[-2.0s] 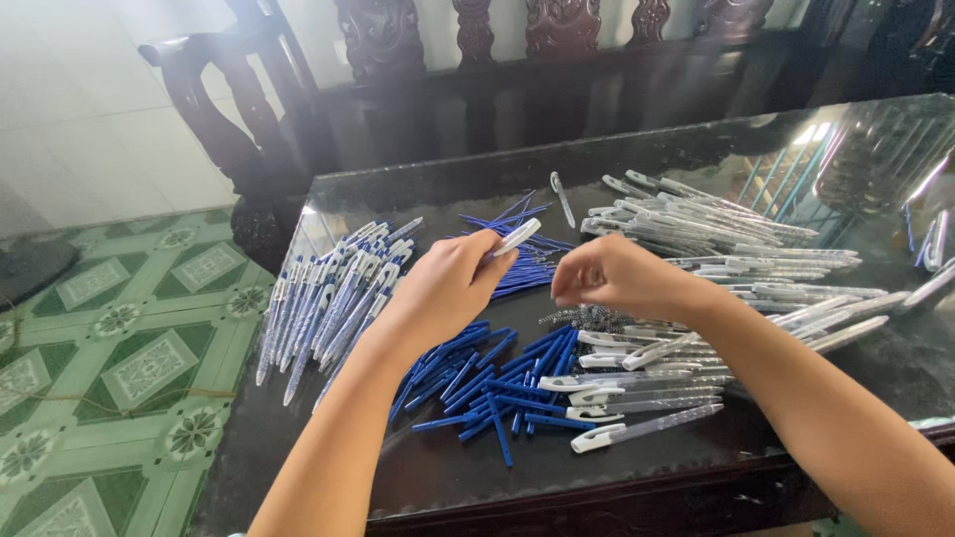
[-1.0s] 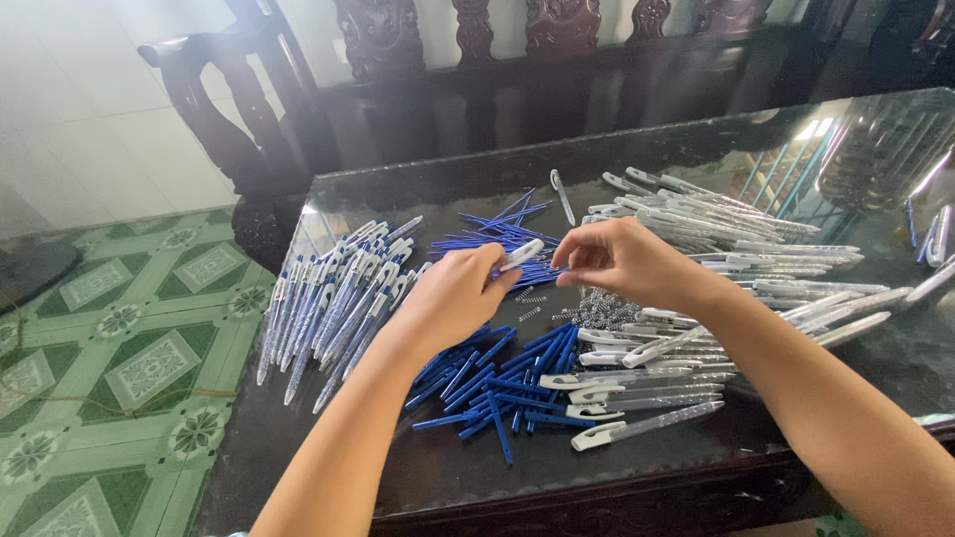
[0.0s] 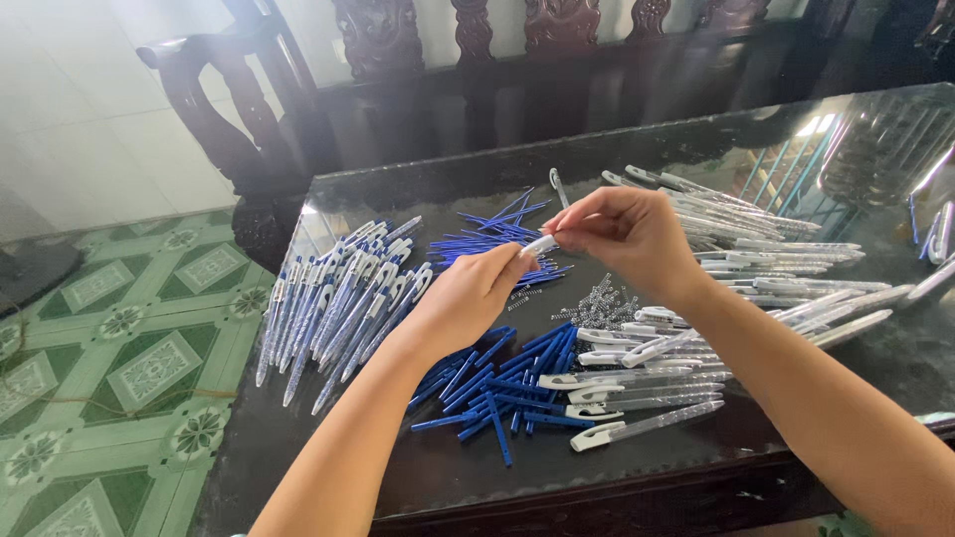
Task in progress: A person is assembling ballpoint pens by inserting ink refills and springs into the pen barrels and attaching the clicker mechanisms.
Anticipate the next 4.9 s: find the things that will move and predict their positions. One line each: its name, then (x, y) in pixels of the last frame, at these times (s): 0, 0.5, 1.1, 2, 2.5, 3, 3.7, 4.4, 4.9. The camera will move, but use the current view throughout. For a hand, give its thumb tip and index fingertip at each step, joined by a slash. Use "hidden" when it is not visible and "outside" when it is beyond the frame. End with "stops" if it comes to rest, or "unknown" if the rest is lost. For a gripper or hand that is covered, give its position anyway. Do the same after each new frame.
clear pen barrel with white clip: (533, 249) (509, 219) (510, 236) (539, 273) (545, 275) (535, 259) (530, 256) (475, 244) (482, 250)
thin blue ink refill: hidden hidden (532, 175) (591, 229) (606, 217) (598, 210) (555, 239) (517, 212) (521, 225)
left hand: (523, 257)/(531, 267) (501, 238)/(516, 245) (514, 248)/(510, 261) (548, 286)/(550, 293) (553, 287)/(554, 297) (548, 260)/(540, 289) (543, 263)/(550, 261) (500, 227)/(516, 216) (508, 236)/(521, 228)
right hand: (555, 242)/(558, 229) (549, 276)/(550, 271) (559, 226)/(561, 218) (636, 160)/(607, 194) (675, 142)/(643, 172) (675, 145)/(643, 171) (563, 227)/(549, 230) (539, 345)/(538, 333) (541, 324)/(541, 321)

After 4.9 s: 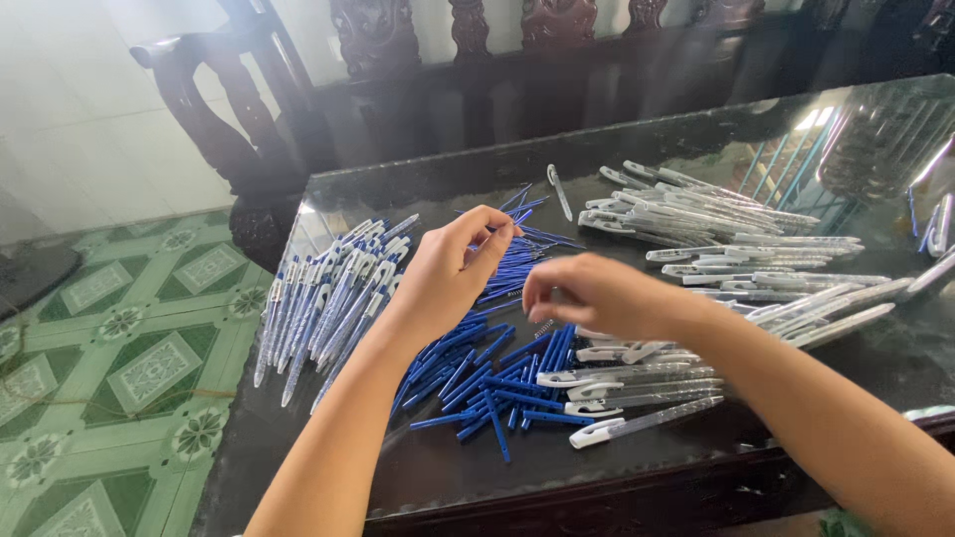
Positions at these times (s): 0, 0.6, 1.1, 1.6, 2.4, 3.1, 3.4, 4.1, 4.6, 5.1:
clear pen barrel with white clip: (477, 246) (489, 261) (490, 261) (491, 260) (515, 248) (523, 260) (525, 256) hidden hidden hidden
clear pen barrel with white clip: hidden hidden hidden hidden hidden hidden hidden (713, 256) (590, 224) (472, 225)
thin blue ink refill: (516, 221) (538, 236) (537, 240) hidden hidden hidden hidden hidden hidden hidden
blue plastic clicker tube: hidden (556, 245) (568, 217) (564, 218) (550, 235) hidden hidden hidden hidden hidden
left hand: (504, 232)/(517, 223) (518, 247)/(530, 245) (520, 250)/(532, 246) (520, 247)/(535, 241) (523, 262)/(522, 220) (525, 274)/(536, 217) (525, 270)/(535, 220) (366, 264)/(341, 257) (542, 273)/(533, 206) (471, 241)/(469, 235)
right hand: (538, 321)/(538, 318) (567, 236)/(563, 221) (592, 187)/(589, 184) (588, 191)/(587, 187) (560, 233)/(547, 226) (556, 240)/(566, 276) (554, 233)/(567, 286) (659, 263)/(651, 249) (564, 233)/(561, 221) (529, 300)/(524, 285)

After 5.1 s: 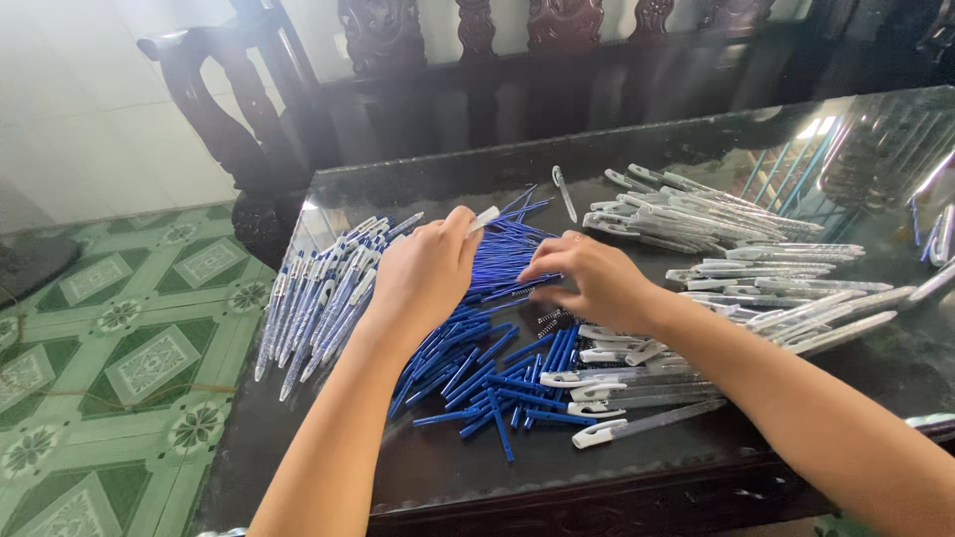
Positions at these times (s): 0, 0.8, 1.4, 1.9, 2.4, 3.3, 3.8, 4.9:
clear pen barrel with white clip: (479, 222) (506, 243) (523, 251) (511, 220) (502, 219) (523, 243) (510, 281) (444, 236)
thin blue ink refill: hidden hidden hidden hidden hidden (610, 183) (581, 226) (493, 178)
left hand: (478, 238)/(475, 232) (489, 255)/(504, 251) (510, 264)/(516, 264) (508, 245)/(513, 245) (500, 237)/(503, 241) (520, 257)/(532, 261) (546, 252)/(563, 254) (477, 195)/(489, 224)
right hand: (533, 299)/(529, 284) (552, 243)/(555, 238) (552, 237)/(548, 238) (547, 236)/(531, 197) (549, 288)/(557, 283) (589, 194)/(588, 189) (541, 267)/(539, 253) (506, 324)/(518, 316)

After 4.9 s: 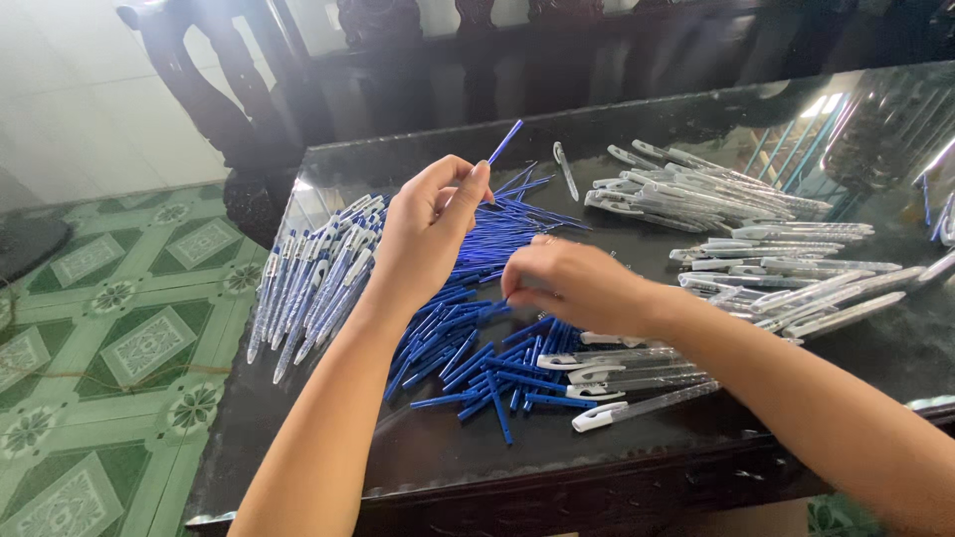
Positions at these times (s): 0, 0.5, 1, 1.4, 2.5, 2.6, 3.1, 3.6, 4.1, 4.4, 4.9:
clear pen barrel with white clip: (446, 213) (488, 234) (485, 229) (486, 230) (491, 232) (501, 236) (511, 252) (526, 256) (532, 262) (523, 240) hidden
thin blue ink refill: (498, 151) (550, 206) (545, 197) (543, 200) hidden hidden hidden hidden hidden hidden hidden
blue plastic clicker tube: hidden (618, 149) (610, 159) (597, 169) (579, 191) (562, 205) (549, 232) hidden hidden hidden hidden
left hand: (481, 169)/(493, 201) (525, 217)/(525, 240) (518, 212)/(519, 234) (521, 212)/(522, 234) (533, 221)/(532, 229) (543, 234)/(537, 228) (543, 268)/(545, 216) (561, 296)/(563, 208) (561, 299)/(569, 202) (551, 278)/(564, 209) (345, 242)/(345, 222)
right hand: (510, 305)/(522, 297) (613, 154)/(607, 142) (600, 168)/(608, 154) (597, 165)/(584, 165) (613, 170)/(584, 180) (598, 187)/(574, 182) (560, 238)/(564, 222) (544, 245)/(552, 239) (546, 242)/(568, 264) (554, 235)/(564, 249) (695, 260)/(686, 243)

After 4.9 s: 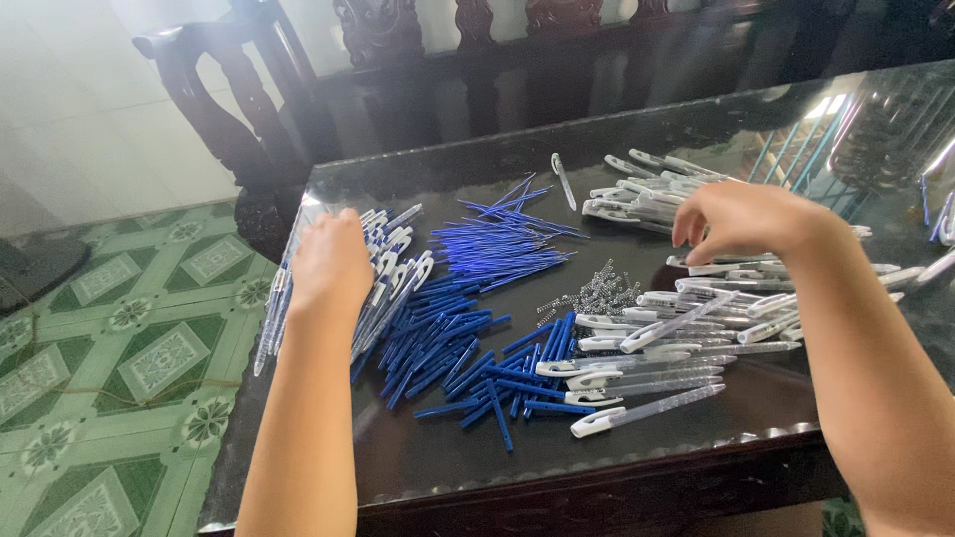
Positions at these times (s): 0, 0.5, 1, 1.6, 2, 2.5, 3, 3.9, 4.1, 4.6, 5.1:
clear pen barrel with white clip: (739, 265) (659, 233) (503, 175) (509, 241) (516, 244) (519, 240) (510, 223) (499, 217) (505, 220) (518, 228) (506, 254)
thin blue ink refill: hidden hidden hidden hidden hidden hidden hidden hidden (582, 158) (603, 163) (589, 210)
left hand: (348, 255)/(348, 236) (441, 224)/(423, 207) (497, 199)/(523, 203) (499, 247)/(513, 246) (503, 248)/(518, 248) (506, 248)/(521, 250) (494, 238)/(508, 242) (488, 228)/(503, 233) (492, 232)/(507, 237) (504, 240)/(522, 242) (539, 233)/(555, 245)
right hand: (691, 265)/(683, 248) (641, 236)/(636, 233) (546, 261)/(550, 235) (550, 256)/(557, 256) (552, 244)/(558, 240) (550, 236)/(557, 234) (544, 223)/(539, 188) (547, 261)/(552, 263) (570, 201)/(565, 194) (570, 192)/(570, 185) (529, 252)/(530, 238)

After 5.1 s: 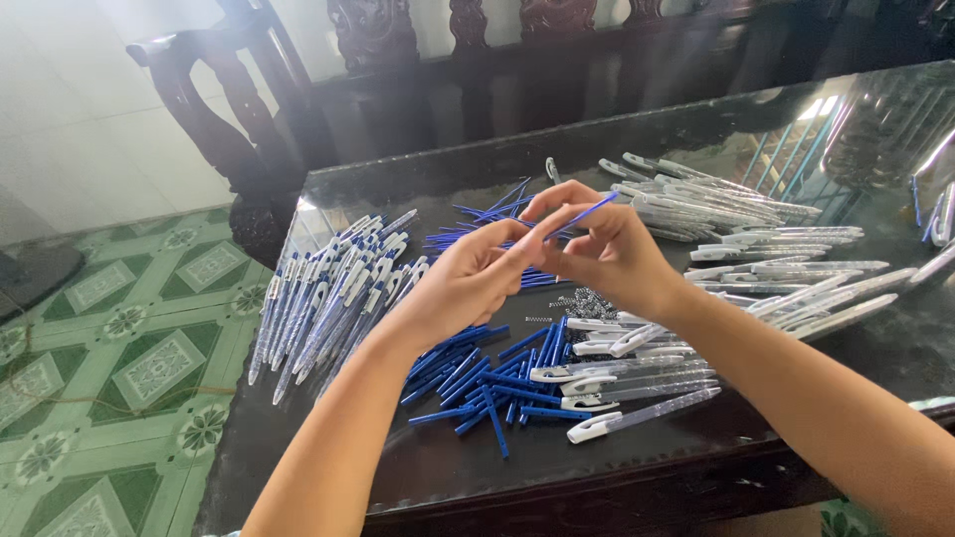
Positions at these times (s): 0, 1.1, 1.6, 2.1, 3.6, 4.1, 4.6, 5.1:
clear pen barrel with white clip: (500, 261) (454, 232) (477, 248) (476, 248) (510, 259) (518, 268) hidden hidden
clear pen barrel with white clip: hidden hidden hidden hidden hidden hidden (734, 269) (683, 234)
thin blue ink refill: (582, 216) (507, 180) (530, 220) (531, 220) hidden hidden hidden hidden
blue plastic clicker tube: hidden (537, 227) (585, 176) (583, 181) hidden hidden hidden hidden
left hand: (533, 240)/(548, 251) (484, 209)/(499, 216) (506, 240)/(513, 259) (503, 236)/(510, 261) (517, 274)/(537, 193) (521, 277)/(543, 176) (341, 266)/(363, 256) (426, 244)/(403, 221)
right hand: (523, 259)/(524, 244) (553, 231)/(527, 240) (581, 181)/(573, 173) (569, 196)/(574, 159) (535, 242)/(552, 258) (536, 239)/(560, 291) (683, 259)/(665, 252) (680, 241)/(686, 238)

